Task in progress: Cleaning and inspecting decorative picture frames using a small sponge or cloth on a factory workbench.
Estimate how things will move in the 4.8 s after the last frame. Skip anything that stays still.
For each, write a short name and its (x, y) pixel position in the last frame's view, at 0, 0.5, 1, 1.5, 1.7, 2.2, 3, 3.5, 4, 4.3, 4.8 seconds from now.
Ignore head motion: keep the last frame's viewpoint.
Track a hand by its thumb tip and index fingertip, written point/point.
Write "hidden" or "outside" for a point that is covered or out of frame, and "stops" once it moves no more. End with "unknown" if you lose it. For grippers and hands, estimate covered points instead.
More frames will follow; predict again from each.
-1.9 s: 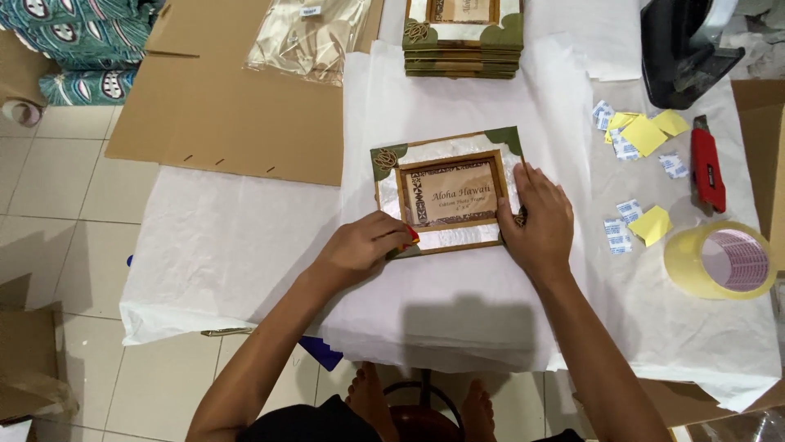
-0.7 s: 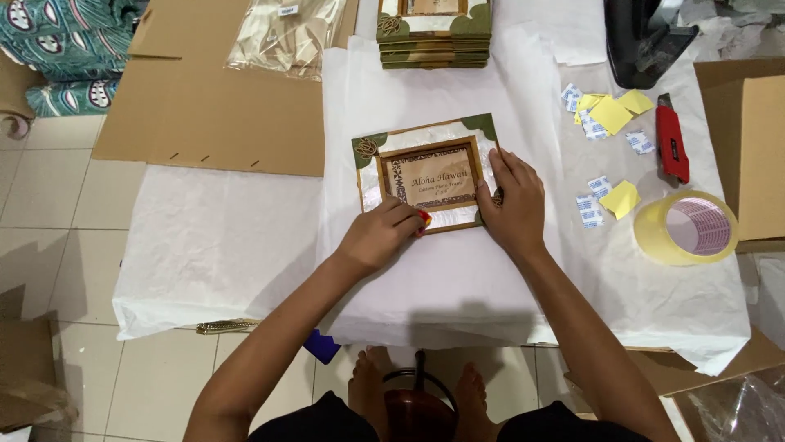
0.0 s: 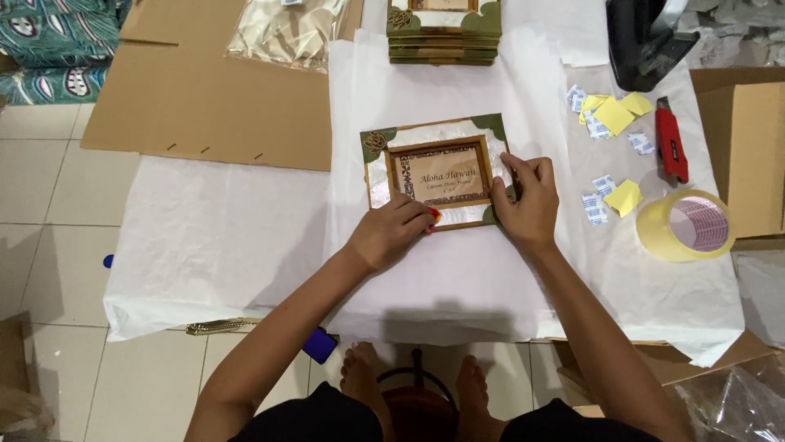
small red multicolored cloth: (434, 217) (444, 221) (425, 223) (482, 211) (481, 212) (423, 223) (487, 214) (401, 225) (385, 212) (388, 212) (386, 180)
left hand: (426, 229)/(428, 223) (437, 230)/(438, 226) (418, 230)/(424, 222) (475, 226)/(476, 217) (475, 223)/(475, 219) (413, 231)/(416, 229) (475, 219)/(480, 221) (387, 231)/(396, 232) (367, 214)/(384, 214) (372, 212)/(386, 214) (364, 183)/(382, 185)

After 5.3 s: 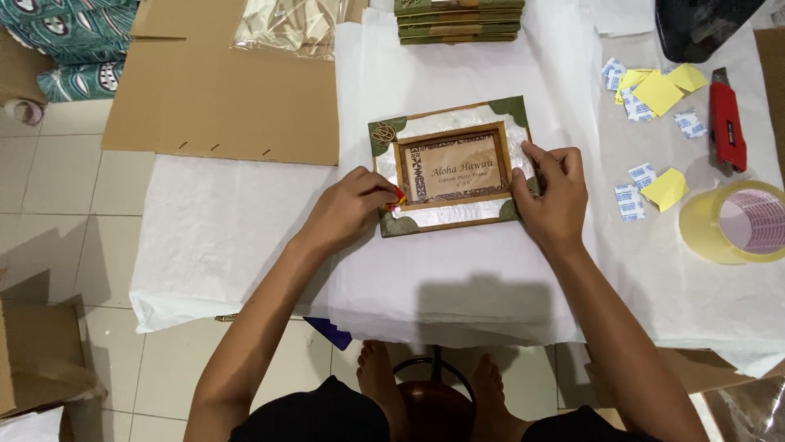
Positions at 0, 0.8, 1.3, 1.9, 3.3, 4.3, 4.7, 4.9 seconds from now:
small red multicolored cloth: (399, 198) (396, 171) (394, 167) (397, 174) (394, 167) (395, 192) (391, 163) (387, 160)
left hand: (374, 201)/(395, 202) (377, 180)/(392, 178) (375, 176)/(391, 175) (377, 183)/(392, 181) (382, 174)/(391, 171) (381, 200)/(394, 200) (375, 171)/(390, 168) (373, 167)/(393, 155)

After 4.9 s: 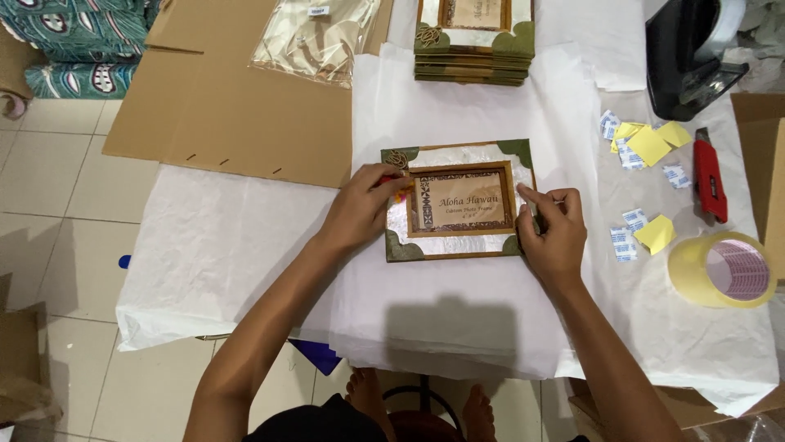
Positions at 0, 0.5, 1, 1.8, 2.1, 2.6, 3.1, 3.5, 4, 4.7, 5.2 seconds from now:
white photo frame with green corners: (460, 199) (455, 199) (449, 197) (443, 198) (453, 201) (457, 194) (457, 193) (454, 189) stops
small red multicolored cloth: (401, 188) (389, 182) (377, 190) (453, 226) (459, 239) (456, 241) (442, 243) (425, 237) (426, 240) (464, 235) (392, 237)
left hand: (386, 193)/(408, 183) (379, 205)/(380, 157) (389, 214)/(366, 149) (362, 205)/(357, 155) (375, 166)/(364, 159) (393, 171)/(386, 147) (389, 167)/(395, 148) (380, 167)/(382, 149) stops
right hand: (527, 209)/(521, 190) (508, 199)/(497, 173) (392, 202)/(387, 184) (466, 234)/(456, 221) (475, 245)/(463, 234) (475, 247)/(457, 236) (460, 246)/(443, 235) (440, 238)/(425, 228) (439, 248)/(433, 228) (470, 241)/(466, 232) (399, 242)/(386, 228)

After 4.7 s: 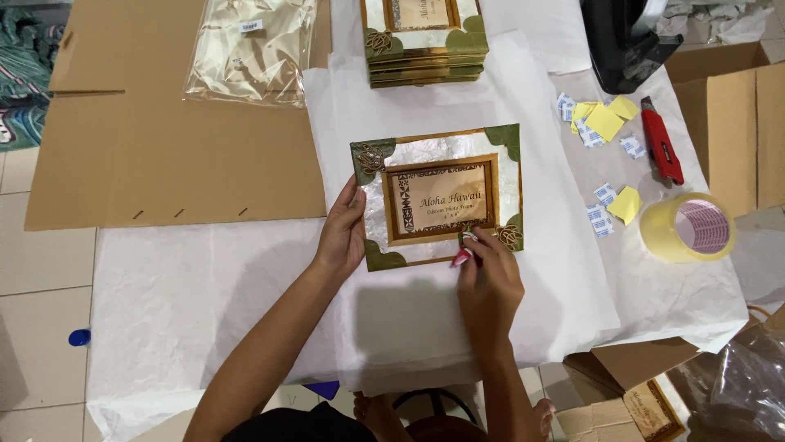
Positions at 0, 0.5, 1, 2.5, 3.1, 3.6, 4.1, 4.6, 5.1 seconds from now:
small red multicolored cloth: (465, 249) (392, 265) (473, 256) (529, 238) (514, 197) (514, 194) (480, 146) (501, 155) (520, 147)
left hand: (361, 190)/(358, 167) (361, 193)/(356, 170) (363, 198)/(357, 173) (371, 203)/(357, 173) (367, 205)/(353, 175) stops
right hand: (471, 253)/(466, 246) (399, 268)/(385, 259) (475, 263)/(470, 254) (537, 247)/(548, 223) (522, 201)/(518, 184) (519, 200)/(520, 182) (490, 149)/(493, 135) (513, 159)/(517, 139) (533, 157)/(539, 128)

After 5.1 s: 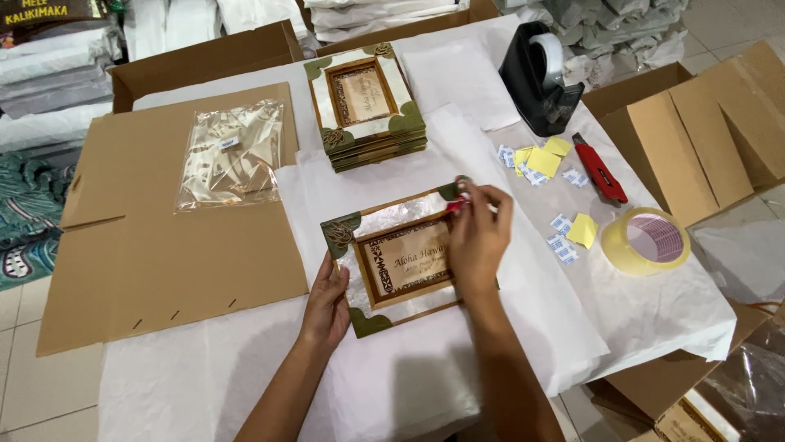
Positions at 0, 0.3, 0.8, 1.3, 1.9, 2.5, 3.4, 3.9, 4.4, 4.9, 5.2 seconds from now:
small red multicolored cloth: (457, 200) (437, 211) (461, 209) (413, 222) (439, 216) (427, 217) (390, 219) (420, 209) (404, 213) (419, 208) (409, 214)
right hand: (471, 206)/(468, 183) (451, 212)/(441, 191) (473, 213)/(461, 190) (425, 225)/(406, 206) (455, 217)/(437, 193) (413, 226)/(397, 207) (384, 239)/(366, 220) (404, 226)/(390, 210) (389, 232)/(372, 216) (420, 224)/(402, 214) (402, 230)/(383, 222)

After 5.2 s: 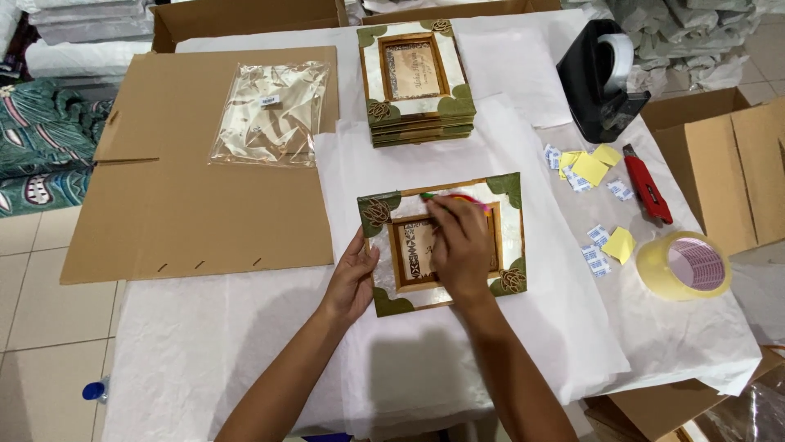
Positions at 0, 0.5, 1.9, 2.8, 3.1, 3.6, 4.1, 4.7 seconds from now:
small red multicolored cloth: (454, 201) (427, 203) (444, 194) (495, 194) (456, 199) (475, 195) (405, 221) (499, 238)
right hand: (444, 217)/(426, 206) (411, 224)/(393, 210) (438, 213)/(427, 196) (485, 210)/(470, 193) (439, 217)/(429, 206) (486, 213)/(477, 194) (418, 237)/(410, 225) (511, 250)/(502, 237)

